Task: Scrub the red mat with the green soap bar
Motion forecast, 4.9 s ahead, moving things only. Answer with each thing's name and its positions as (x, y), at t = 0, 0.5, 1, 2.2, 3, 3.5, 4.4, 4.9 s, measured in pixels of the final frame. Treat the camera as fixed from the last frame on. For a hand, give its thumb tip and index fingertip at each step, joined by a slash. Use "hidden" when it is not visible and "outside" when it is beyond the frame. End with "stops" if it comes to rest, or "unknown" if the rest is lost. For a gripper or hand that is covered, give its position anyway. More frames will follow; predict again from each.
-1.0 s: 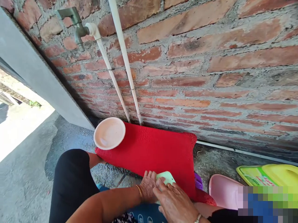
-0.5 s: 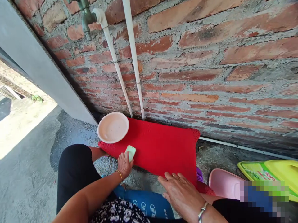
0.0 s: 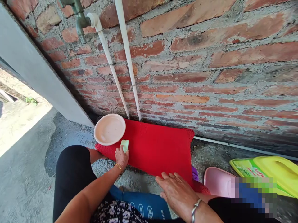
light green soap bar: (124, 147) (139, 146) (153, 159) (145, 130) (163, 138) (132, 125) (156, 133) (130, 125)
left hand: (128, 151)/(124, 147) (141, 154)/(138, 148) (153, 168)/(151, 158) (148, 136)/(143, 131) (162, 142)/(159, 134) (137, 128)/(132, 126) (156, 139)/(152, 134) (135, 127)/(131, 127)

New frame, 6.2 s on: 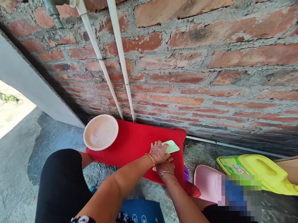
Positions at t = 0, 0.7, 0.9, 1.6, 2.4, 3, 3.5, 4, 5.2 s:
light green soap bar: (170, 147) (169, 143) (158, 140) (166, 146) (153, 143) (167, 146) (136, 126) (157, 142) (157, 158)
left hand: (167, 153)/(165, 144) (166, 148)/(162, 140) (158, 147)/(155, 139) (167, 152)/(161, 144) (153, 149)/(149, 142) (166, 152)/(162, 144) (141, 129)/(135, 127) (158, 149)/(153, 143) (157, 167)/(153, 157)

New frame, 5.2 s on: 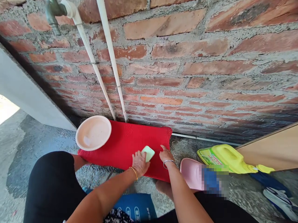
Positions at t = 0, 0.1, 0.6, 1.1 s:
light green soap bar: (148, 154) (152, 161) (129, 155) (131, 162)
left hand: (148, 161)/(144, 153) (152, 169)/(149, 158) (130, 163)/(126, 156) (129, 170)/(129, 162)
right hand: (163, 152)/(161, 145) (162, 152)/(161, 145) (161, 153)/(159, 147) (131, 174)/(127, 154)

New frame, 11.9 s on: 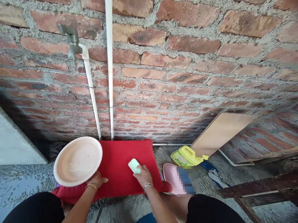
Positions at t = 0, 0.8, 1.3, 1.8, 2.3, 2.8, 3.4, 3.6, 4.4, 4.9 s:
light green soap bar: (135, 166) (122, 159) (114, 154) (157, 159) (137, 173) (116, 184) (110, 180) (90, 187) (120, 172) (107, 170)
left hand: (106, 180)/(97, 173) (106, 180)/(97, 176) (106, 180)/(98, 176) (105, 179)/(97, 174) (97, 185)/(94, 180) (90, 188)/(89, 181) (81, 190)/(83, 185) (78, 190)/(80, 188) (90, 188)/(90, 184) (93, 187)/(93, 184)

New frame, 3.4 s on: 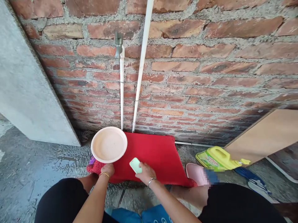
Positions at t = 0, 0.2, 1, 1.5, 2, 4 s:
light green soap bar: (136, 165) (119, 167) (144, 161) (133, 157) (173, 161) (162, 184)
left hand: (111, 169)/(111, 166) (109, 168)/(110, 168) (118, 169)/(117, 166) (121, 169)/(120, 167) (124, 168)/(123, 166) (125, 176)/(119, 166)
right hand: (138, 176)/(138, 168) (123, 178)/(120, 167) (144, 168)/(146, 162) (133, 165)/(135, 158) (167, 163)/(171, 161) (171, 190)/(165, 177)

